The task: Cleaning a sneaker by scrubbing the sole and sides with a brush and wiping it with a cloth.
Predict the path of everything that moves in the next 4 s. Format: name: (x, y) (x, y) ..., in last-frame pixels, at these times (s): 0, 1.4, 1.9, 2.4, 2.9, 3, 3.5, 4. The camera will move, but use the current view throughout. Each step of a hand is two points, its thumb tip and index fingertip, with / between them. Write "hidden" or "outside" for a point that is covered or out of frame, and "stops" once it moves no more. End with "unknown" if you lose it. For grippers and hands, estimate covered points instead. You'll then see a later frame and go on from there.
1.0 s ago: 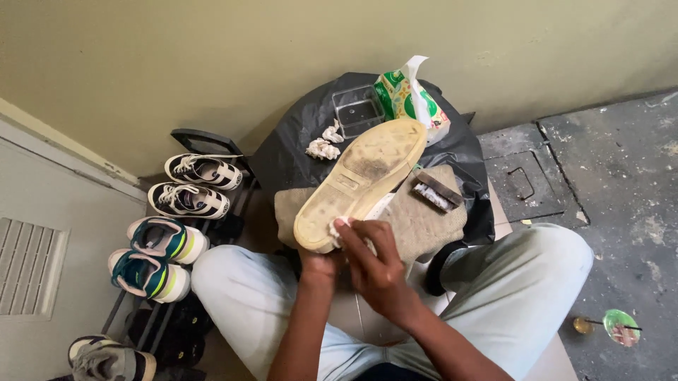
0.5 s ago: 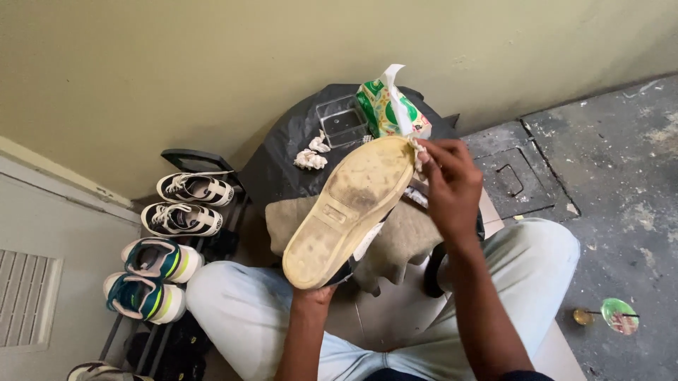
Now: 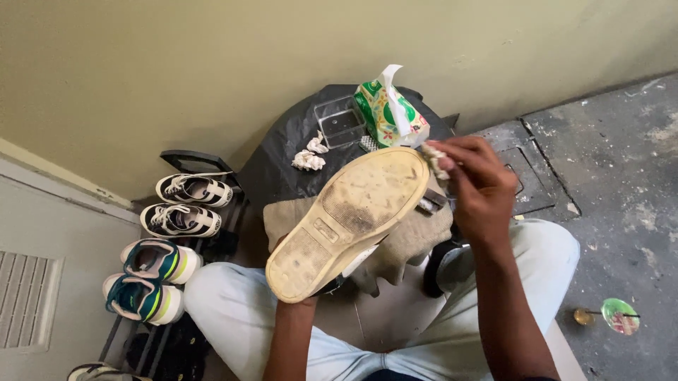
black and white sneaker with cream sole: (347, 222) (320, 255) (320, 217) (331, 205) (328, 188) (327, 184) (335, 182) (334, 179)
crumpled white wipe: (435, 161) (373, 183) (325, 252) (360, 211) (351, 206) (342, 207) (348, 188) (376, 187)
left hand: (290, 220)/(297, 222) (279, 256)/(307, 240) (284, 202)/(314, 202) (273, 186)/(310, 185) (263, 182)/(290, 176) (260, 180)/(287, 174) (270, 177)/(295, 174) (274, 168)/(294, 164)
right hand: (442, 156)/(436, 143) (401, 183)/(368, 178) (342, 254)/(322, 248) (366, 213)/(368, 196) (355, 207)/(354, 192) (345, 209)/(343, 194) (351, 196)/(346, 184) (380, 189)/(375, 175)

